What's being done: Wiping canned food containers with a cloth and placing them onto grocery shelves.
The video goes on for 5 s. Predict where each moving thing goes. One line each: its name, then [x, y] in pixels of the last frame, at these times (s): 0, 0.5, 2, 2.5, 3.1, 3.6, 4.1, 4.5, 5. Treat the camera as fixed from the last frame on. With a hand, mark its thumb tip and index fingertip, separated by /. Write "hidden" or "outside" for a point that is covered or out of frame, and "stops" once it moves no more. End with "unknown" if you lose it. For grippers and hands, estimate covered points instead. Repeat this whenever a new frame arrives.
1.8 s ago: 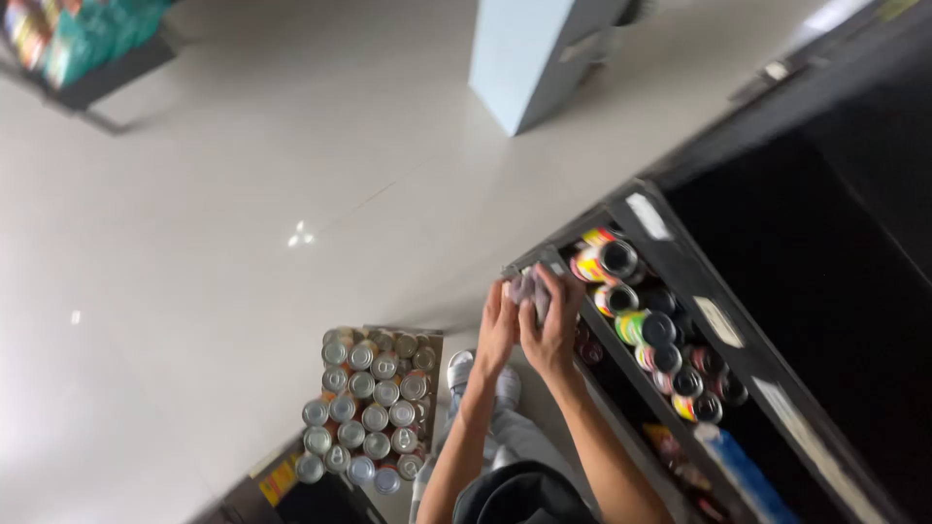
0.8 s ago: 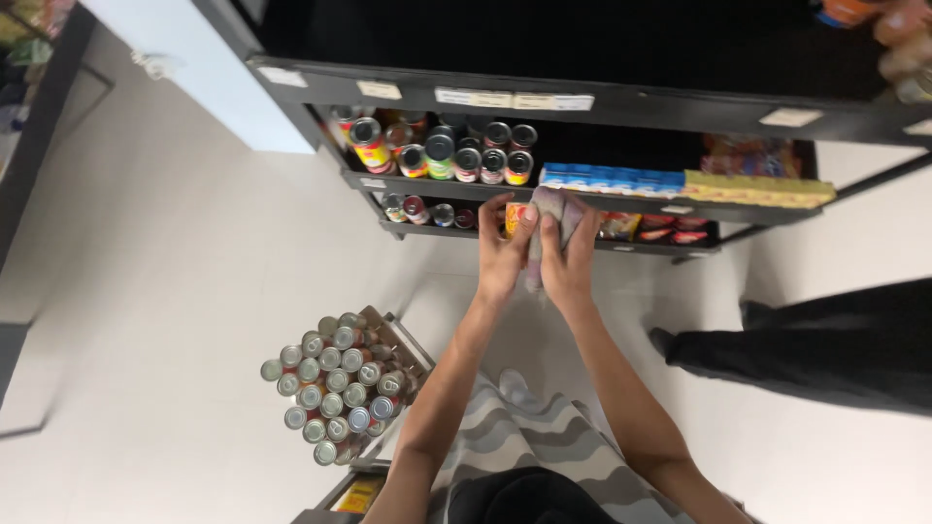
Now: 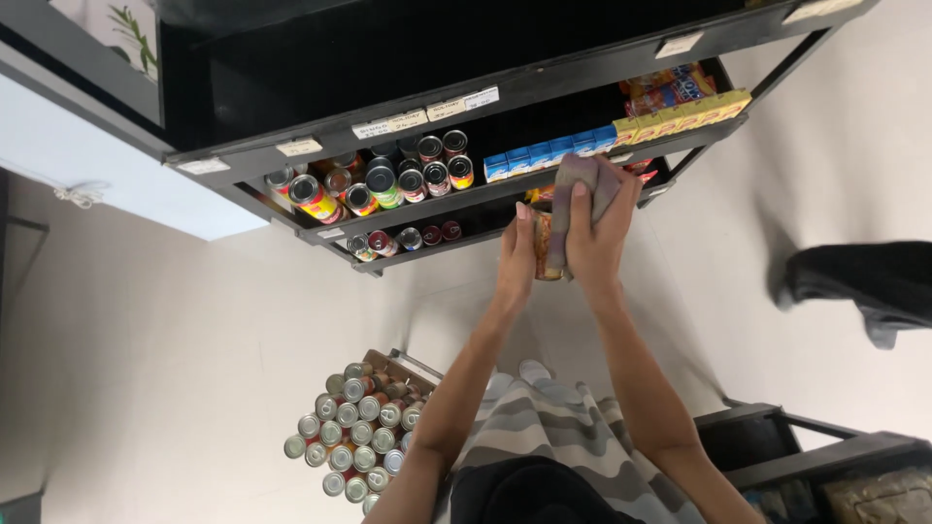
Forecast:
purple-grey cloth: [580, 196] [621, 202] [836, 101] [850, 107] [850, 54] [840, 17] [840, 2] outside outside
slim yellow-orange can: [545, 245] [569, 249] hidden [669, 140] [685, 67] outside [670, 20] [651, 13] [632, 17]
left hand: [520, 209]/[546, 209] [581, 212]/[590, 208] [784, 147]/[797, 108] [778, 88]/[756, 83] [789, 10]/outside outside outside outside outside
right hand: [581, 186]/[600, 162] [625, 196]/[649, 175] [824, 93]/[858, 62] [851, 99]/[871, 78] [869, 27]/[869, 20] outside outside outside outside

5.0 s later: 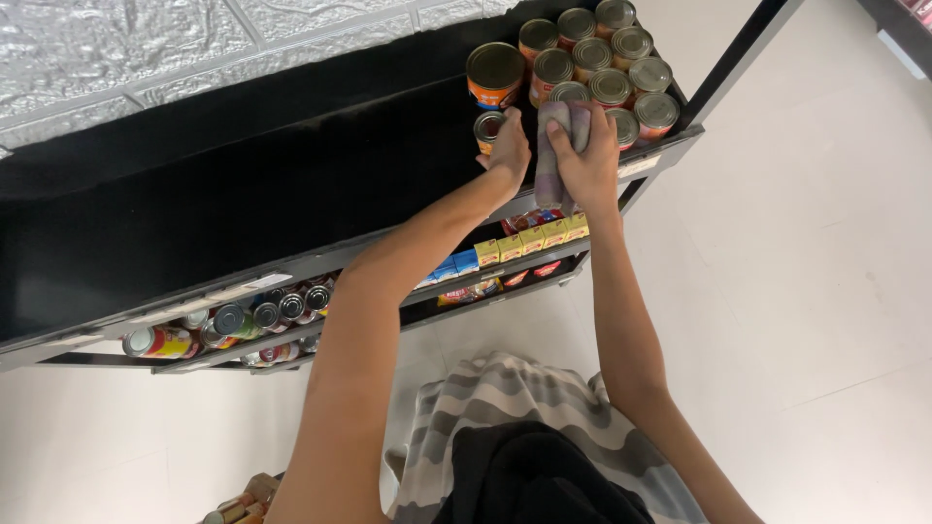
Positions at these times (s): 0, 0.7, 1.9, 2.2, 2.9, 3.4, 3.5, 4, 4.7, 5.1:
purple-grey cloth: [558, 146] [566, 155] [568, 158] [569, 158] [547, 177] [395, 285] [360, 313] [215, 521] outside outside
slim yellow-orange can: [491, 134] [519, 99] [530, 90] [533, 89] [528, 102] stops
left hand: [472, 152]/[497, 142] [547, 109]/[508, 78] [538, 107]/[514, 70] [540, 107]/[515, 66] [510, 148]/[487, 109] [348, 310]/[318, 292] [319, 346]/[289, 330] outside outside outside
right hand: [553, 124]/[572, 104] [562, 132]/[580, 112] [564, 141]/[581, 121] [565, 140]/[584, 120] [539, 158]/[549, 137] [377, 276]/[376, 249] [341, 308]/[340, 281] outside/[180, 500] outside outside

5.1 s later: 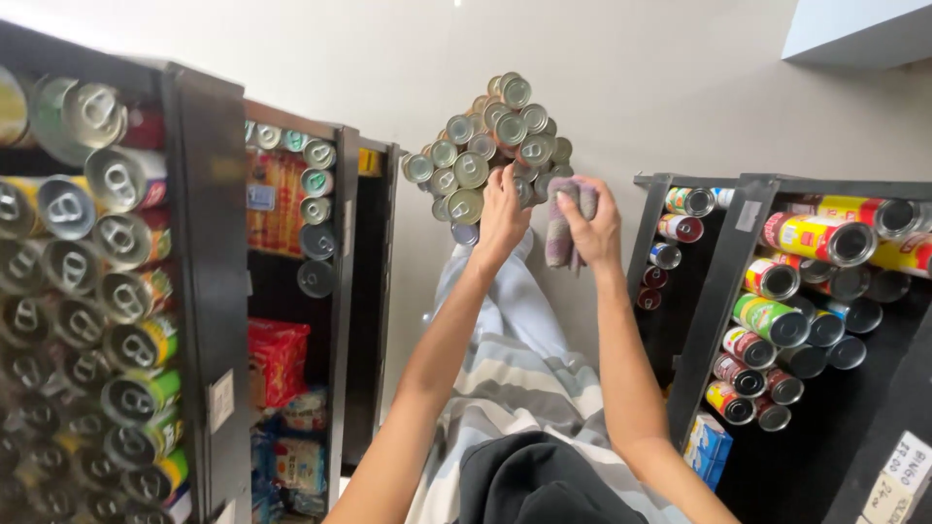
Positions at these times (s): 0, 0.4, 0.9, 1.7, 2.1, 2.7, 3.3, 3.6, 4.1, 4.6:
purple-grey cloth: [566, 218] [579, 237] [681, 242] outside outside outside outside outside outside outside
red Hunt's can: [521, 189] [518, 218] [650, 214] outside outside outside outside outside outside outside
left hand: [530, 211]/[511, 163] [524, 227]/[506, 198] [656, 193]/[653, 202] outside outside outside outside outside outside outside
right hand: [562, 196]/[575, 180] [578, 216]/[592, 202] [688, 220]/[718, 214] outside outside outside outside outside outside outside

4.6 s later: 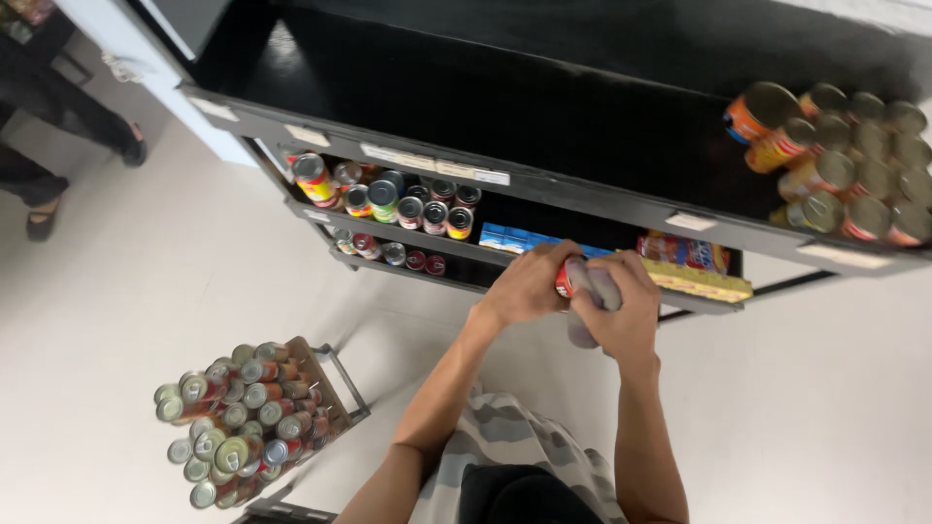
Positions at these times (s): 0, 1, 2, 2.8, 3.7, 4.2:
purple-grey cloth: [591, 295] [713, 320] [918, 307] [882, 281] [769, 409] outside
red Hunt's can: [568, 278] [654, 268] [821, 178] [859, 173] hidden hidden
left hand: [575, 304]/[577, 258] [678, 273]/[680, 266] [836, 198]/[825, 160] [849, 204]/[833, 157] [702, 450]/[559, 346] outside
right hand: [581, 289]/[591, 266] [732, 315]/[749, 309] outside [886, 265]/[905, 254] [822, 510]/[692, 345] outside/[475, 493]

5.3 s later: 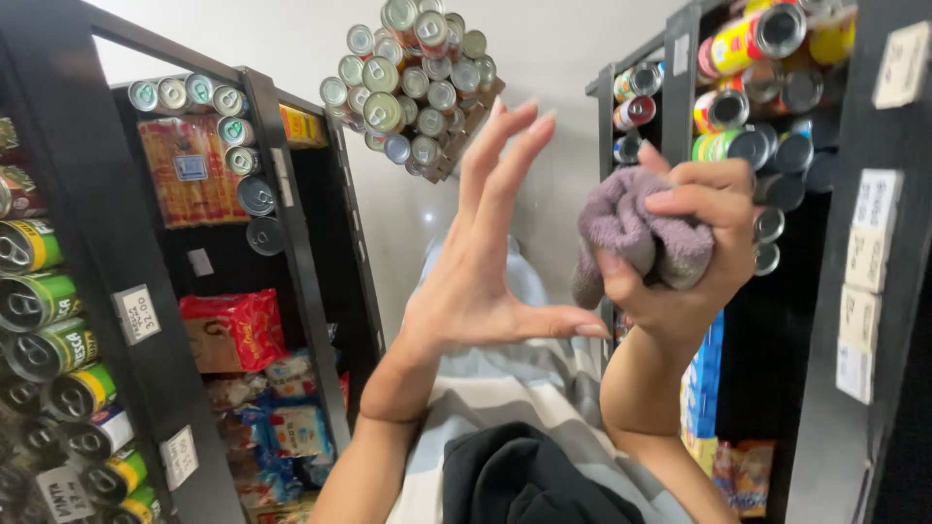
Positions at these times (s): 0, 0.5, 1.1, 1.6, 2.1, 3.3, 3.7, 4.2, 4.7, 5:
purple-grey cloth: [641, 233] [520, 137] [507, 142] [536, 219] [625, 378] outside outside outside outside outside
red Hunt's can: [433, 33] [433, 33] [449, 30] [505, 190] [597, 357] outside outside outside outside outside
left hand: [601, 331]/[531, 134] [461, 136]/[424, 55] [465, 23]/[448, 1] [501, 186]/[474, 133] [603, 335]/[603, 325] outside outside outside outside outside
right hand: [599, 245]/[662, 194] [499, 152]/[533, 113] [499, 146]/[523, 124] [536, 216]/[557, 198] [631, 354]/[648, 349] outside outside outside outside outside

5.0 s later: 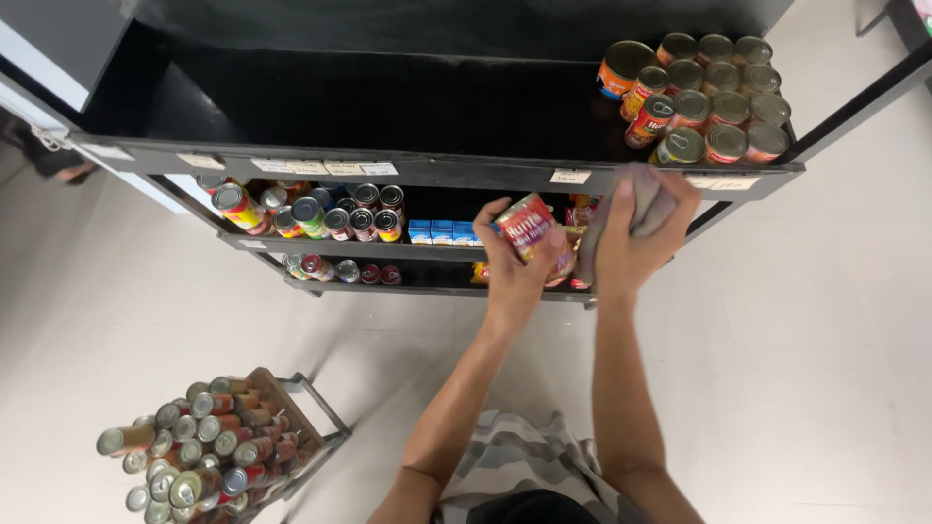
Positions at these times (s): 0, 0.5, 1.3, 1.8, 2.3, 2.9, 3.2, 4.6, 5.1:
purple-grey cloth: [626, 218] [562, 240] [736, 195] [763, 175] [750, 164] [627, 170] [462, 214] [260, 380] [266, 359]
red Hunt's can: [534, 237] [536, 253] [681, 119] [692, 119] [698, 116] [679, 109] hidden hidden hidden
slim tan-orange can: [125, 440] [125, 440] [125, 440] [125, 440] [125, 440] [125, 440] [125, 440] [149, 436] [182, 395]
left hand: [553, 234]/[514, 205] [558, 273]/[555, 222] [682, 149]/[668, 106] [678, 148]/[674, 107] [684, 146]/[668, 114] [578, 164]/[554, 118] [422, 239]/[380, 208] [202, 418]/[149, 445] [227, 387]/[200, 397]
right hand: [629, 187]/[661, 176] [538, 231]/[555, 209] [733, 158]/[747, 155] [758, 144]/[767, 141] [739, 136]/[747, 131] [613, 145]/[621, 133] [449, 194]/[451, 177] [243, 388]/[237, 364] [254, 366]/[251, 339]

